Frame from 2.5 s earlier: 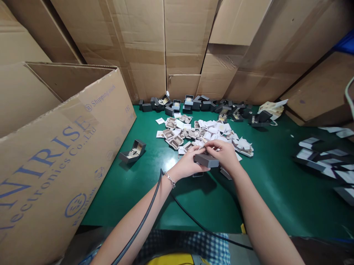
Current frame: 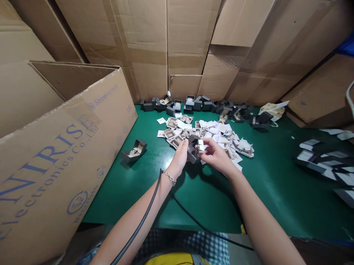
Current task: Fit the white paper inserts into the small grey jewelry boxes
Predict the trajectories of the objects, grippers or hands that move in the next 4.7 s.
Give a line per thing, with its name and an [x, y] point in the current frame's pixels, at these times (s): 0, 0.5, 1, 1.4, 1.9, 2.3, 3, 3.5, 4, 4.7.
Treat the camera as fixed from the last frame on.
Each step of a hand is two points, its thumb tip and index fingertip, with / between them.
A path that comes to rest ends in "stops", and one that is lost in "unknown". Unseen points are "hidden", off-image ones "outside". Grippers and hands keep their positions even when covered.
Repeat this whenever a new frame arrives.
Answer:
small grey hinged jewelry box: [192, 149] [192, 148] [192, 148] [193, 148] [194, 148] [193, 146] [196, 144] [196, 144] [189, 140] [186, 141]
white folded paper insert: [201, 146] [197, 151] [194, 151] [193, 151] [194, 150] [192, 147] hidden hidden [187, 151] [189, 154]
right hand: [199, 155]/[198, 144] [197, 159]/[195, 147] [196, 159]/[193, 147] [196, 157]/[192, 149] [194, 155]/[192, 148] [193, 153]/[191, 146] [193, 150]/[193, 152] [192, 152]/[190, 153] [189, 162]/[183, 147] [196, 157]/[184, 152]

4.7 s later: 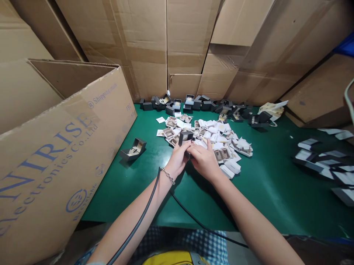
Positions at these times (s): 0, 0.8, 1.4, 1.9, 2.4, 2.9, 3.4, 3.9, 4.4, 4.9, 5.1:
small grey hinged jewelry box: [185, 140] [188, 149] [182, 146] [183, 146] [186, 147] [189, 147] [191, 147] [193, 148] stops
white paper lid insert: hidden hidden hidden [203, 144] [202, 139] [204, 139] [197, 144] stops
left hand: [191, 141]/[191, 139] [191, 144]/[193, 142] [186, 140]/[191, 135] [186, 142]/[193, 138] [188, 144]/[193, 142] [187, 141]/[192, 141] [184, 139]/[192, 137] [186, 139]/[195, 143] [190, 138]/[195, 144] stops
right hand: [194, 156]/[183, 151] [208, 139]/[208, 135] [195, 149]/[193, 142] [201, 145]/[198, 140] [203, 139]/[204, 136] [206, 139]/[205, 134] [202, 145]/[198, 143] [201, 146]/[196, 143] [200, 146]/[196, 143] [203, 144]/[199, 142] [203, 144]/[201, 141]

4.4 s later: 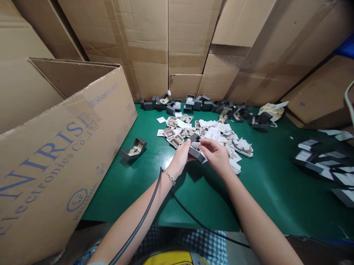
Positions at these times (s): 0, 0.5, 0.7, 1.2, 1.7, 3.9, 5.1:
small grey hinged jewelry box: [134, 151] [134, 151] [134, 151] [134, 151] [134, 151] [168, 125] [167, 130]
white paper lid insert: [196, 145] [197, 143] [197, 143] [203, 146] [197, 142] hidden hidden
left hand: [191, 138]/[196, 144] [191, 138]/[193, 142] [190, 139]/[196, 141] [196, 142]/[200, 142] [189, 143]/[198, 144] [186, 159]/[185, 162] [171, 132]/[169, 131]
right hand: [201, 146]/[197, 143] [204, 144]/[200, 142] [204, 144]/[202, 141] [201, 143]/[200, 141] [197, 144]/[197, 134] [180, 123]/[175, 117] [185, 148]/[188, 143]

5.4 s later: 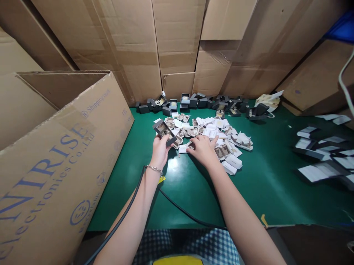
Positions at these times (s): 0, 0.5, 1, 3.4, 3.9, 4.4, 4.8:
small grey hinged jewelry box: [164, 133] [166, 134] [177, 138] [171, 136] [171, 136] [159, 129] [174, 130]
left hand: [169, 134]/[166, 134] [169, 132]/[169, 135] [183, 138]/[178, 135] [175, 133]/[170, 135] [176, 133]/[170, 135] [162, 126]/[158, 131] [176, 127]/[174, 130]
right hand: [188, 147]/[189, 143] [202, 137]/[202, 134] [192, 141]/[190, 149] unknown

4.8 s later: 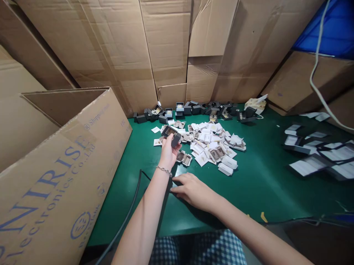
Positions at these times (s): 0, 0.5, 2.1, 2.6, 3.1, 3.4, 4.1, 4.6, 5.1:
small grey hinged jewelry box: [171, 136] [171, 137] [175, 138] [175, 138] [176, 138] [177, 139] [178, 138] [183, 141] [184, 139]
white paper insert: hidden hidden hidden hidden hidden hidden [199, 130] [196, 132] [189, 137]
black cable: [199, 222] [199, 222] hidden [220, 221] [205, 202] [208, 196] [204, 201] stops
left hand: [172, 133]/[171, 136] [171, 135]/[170, 140] [179, 138]/[176, 135] [179, 137]/[176, 136] [180, 138]/[177, 136] [182, 140]/[179, 135] [180, 138]/[179, 137] [186, 140]/[183, 136] [190, 144]/[181, 135]
right hand: [178, 194]/[170, 192] [201, 151]/[204, 153] unknown

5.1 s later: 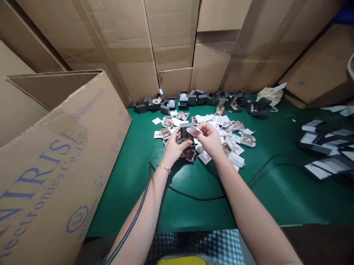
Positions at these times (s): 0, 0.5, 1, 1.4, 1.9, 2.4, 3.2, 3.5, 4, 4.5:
small grey hinged jewelry box: [187, 133] [188, 133] [187, 132] [185, 134] [182, 136] [184, 135] [189, 136] [193, 138] [178, 135] [179, 137]
white paper insert: [193, 131] [189, 138] [188, 139] [185, 141] hidden hidden hidden hidden [180, 135] hidden
left hand: [193, 139]/[183, 128] [192, 141]/[182, 127] [190, 141]/[179, 124] [183, 144]/[179, 127] [183, 143]/[170, 125] [184, 143]/[172, 124] [188, 145]/[174, 125] [190, 145]/[176, 124] [184, 139]/[175, 128] [186, 137]/[181, 133]
right hand: [194, 132]/[198, 131] [195, 139]/[187, 137] [194, 138]/[186, 138] [190, 140]/[182, 140] [185, 141]/[188, 136] [184, 141]/[184, 132] [186, 137]/[186, 134] [186, 139]/[190, 136] [189, 132]/[187, 127] unknown

